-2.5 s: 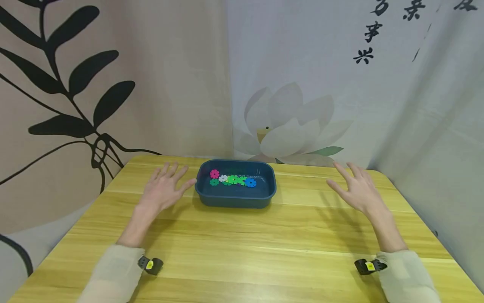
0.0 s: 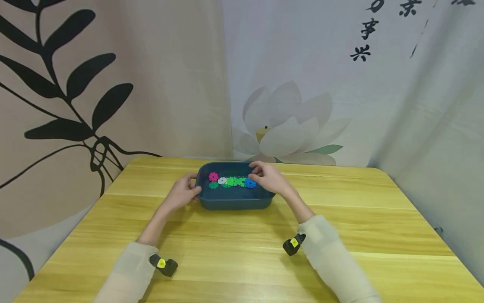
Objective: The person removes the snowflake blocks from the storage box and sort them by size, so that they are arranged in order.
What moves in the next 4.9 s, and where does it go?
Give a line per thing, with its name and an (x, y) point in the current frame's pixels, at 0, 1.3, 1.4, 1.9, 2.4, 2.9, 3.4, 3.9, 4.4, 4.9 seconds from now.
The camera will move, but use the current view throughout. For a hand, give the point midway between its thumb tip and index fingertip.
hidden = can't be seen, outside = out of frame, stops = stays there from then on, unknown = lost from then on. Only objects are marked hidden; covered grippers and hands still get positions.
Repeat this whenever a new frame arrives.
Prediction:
blue snowflake block: (250, 183) (247, 190) (247, 193) (248, 188) (257, 178) (273, 173) (290, 177) (294, 190) (293, 193) (293, 194)
right hand: (245, 171) (244, 190) (244, 190) (246, 186) (254, 177) (272, 171) (290, 175) (293, 187) stops

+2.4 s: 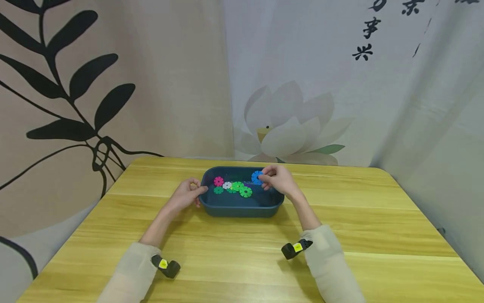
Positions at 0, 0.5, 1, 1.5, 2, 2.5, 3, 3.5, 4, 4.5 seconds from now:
blue snowflake block: (258, 178) (274, 174) (291, 177) (295, 190) (295, 193) stops
right hand: (256, 177) (273, 171) (291, 175) (294, 187) (294, 192) (295, 191) (292, 178) (271, 174) (250, 180) (243, 185)

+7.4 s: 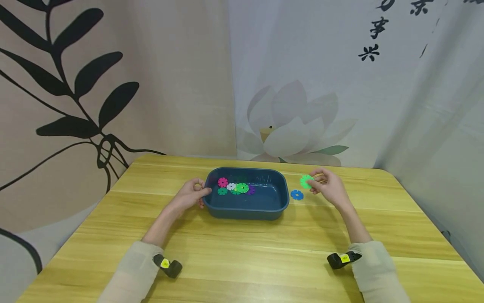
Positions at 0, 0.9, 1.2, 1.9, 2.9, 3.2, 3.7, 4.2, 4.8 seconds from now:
light green snowflake block: (307, 182) (311, 195) stops
right hand: (304, 179) (309, 193) (308, 193) (297, 179) (255, 179) (247, 180) (238, 180) (236, 186) (238, 188)

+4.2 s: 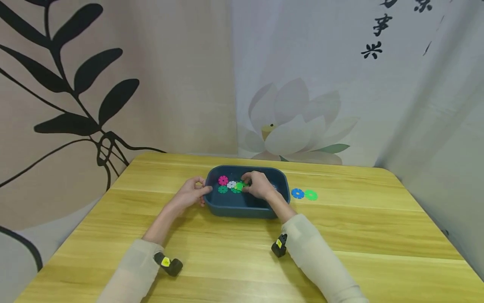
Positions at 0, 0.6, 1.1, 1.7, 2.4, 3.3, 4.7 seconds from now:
light green snowflake block: (243, 186) (243, 190) (249, 179) (273, 170) (302, 170) (327, 191) (324, 197)
right hand: (237, 185) (239, 187) (245, 177) (268, 167) (298, 168) (323, 188) (321, 181)

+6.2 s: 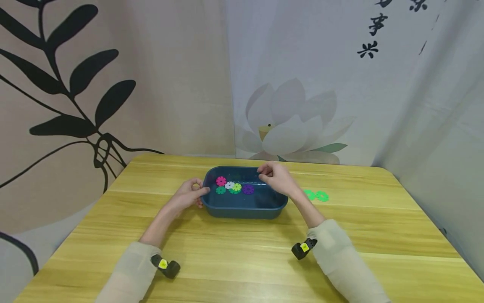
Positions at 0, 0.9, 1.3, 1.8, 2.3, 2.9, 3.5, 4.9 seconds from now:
purple snowflake block: (249, 189) (247, 188) (246, 191) (250, 182) (267, 173) (299, 171) (325, 183) (335, 197)
right hand: (255, 174) (242, 188) (243, 189) (247, 179) (264, 169) (296, 167) (321, 180) (333, 191)

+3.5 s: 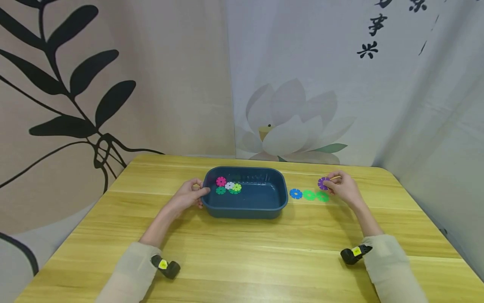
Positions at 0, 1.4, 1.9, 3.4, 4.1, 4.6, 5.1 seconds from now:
purple snowflake block: (324, 183) (335, 197) stops
right hand: (321, 180) (333, 192) (320, 181) (247, 177) (230, 188) (231, 190) (232, 193)

